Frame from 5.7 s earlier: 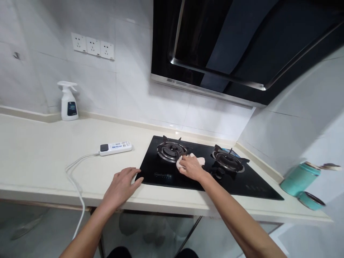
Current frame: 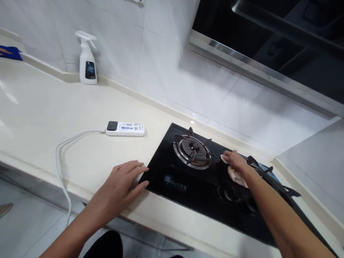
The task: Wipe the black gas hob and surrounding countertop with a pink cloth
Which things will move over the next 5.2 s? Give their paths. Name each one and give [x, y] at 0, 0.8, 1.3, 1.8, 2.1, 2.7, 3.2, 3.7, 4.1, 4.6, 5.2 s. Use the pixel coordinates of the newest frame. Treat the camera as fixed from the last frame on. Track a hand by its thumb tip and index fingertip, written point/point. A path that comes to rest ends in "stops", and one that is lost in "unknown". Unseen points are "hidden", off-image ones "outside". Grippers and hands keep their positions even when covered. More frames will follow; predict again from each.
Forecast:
pink cloth: [235, 174] [241, 184] [239, 182] [240, 184] [241, 184] [240, 184] [234, 174] [226, 174] [222, 177] [222, 203] [260, 191]
right hand: [223, 155]/[224, 158] [229, 168]/[226, 165] [227, 168]/[218, 163] [227, 168]/[219, 163] [227, 168]/[218, 163] [226, 168]/[219, 164] [224, 158]/[229, 161] [216, 171]/[216, 166] [209, 184]/[209, 178] [210, 221]/[216, 213] [260, 185]/[265, 182]

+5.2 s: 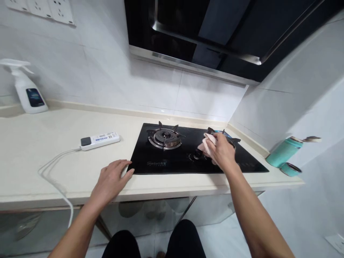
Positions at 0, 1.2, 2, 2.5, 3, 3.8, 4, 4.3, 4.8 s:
pink cloth: [209, 145] [200, 150] [204, 153] [225, 185] [228, 178] [232, 170] [228, 164] [209, 137] [199, 143]
right hand: [207, 142]/[211, 139] [204, 141]/[203, 140] [200, 166]/[203, 162] [241, 191]/[237, 191] unknown

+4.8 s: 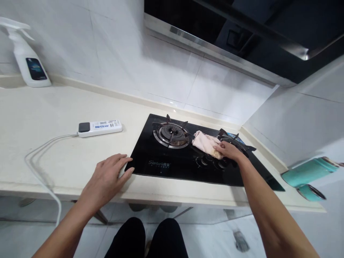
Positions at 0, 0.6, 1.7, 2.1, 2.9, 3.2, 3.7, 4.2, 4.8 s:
pink cloth: [207, 144] [205, 148] [220, 175] [278, 247] [243, 176] [226, 158] [198, 139] [208, 150] [210, 155]
right hand: [214, 147]/[219, 148] [214, 157]/[214, 161] [225, 185]/[228, 195] [303, 235]/[305, 239] [241, 173]/[243, 165] [225, 150]/[225, 147] [194, 140]/[194, 133] [204, 148]/[203, 142] [210, 149]/[209, 150]

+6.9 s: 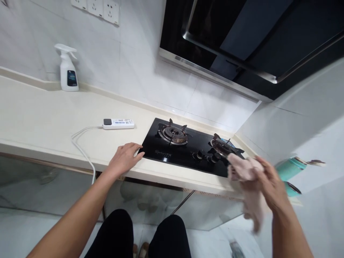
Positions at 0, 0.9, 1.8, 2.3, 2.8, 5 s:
pink cloth: [247, 181] [179, 167] [221, 166] [266, 227] hidden [220, 160]
right hand: [255, 168]/[256, 156] [161, 164]/[165, 158] [222, 164]/[222, 163] [266, 221]/[266, 220] unknown

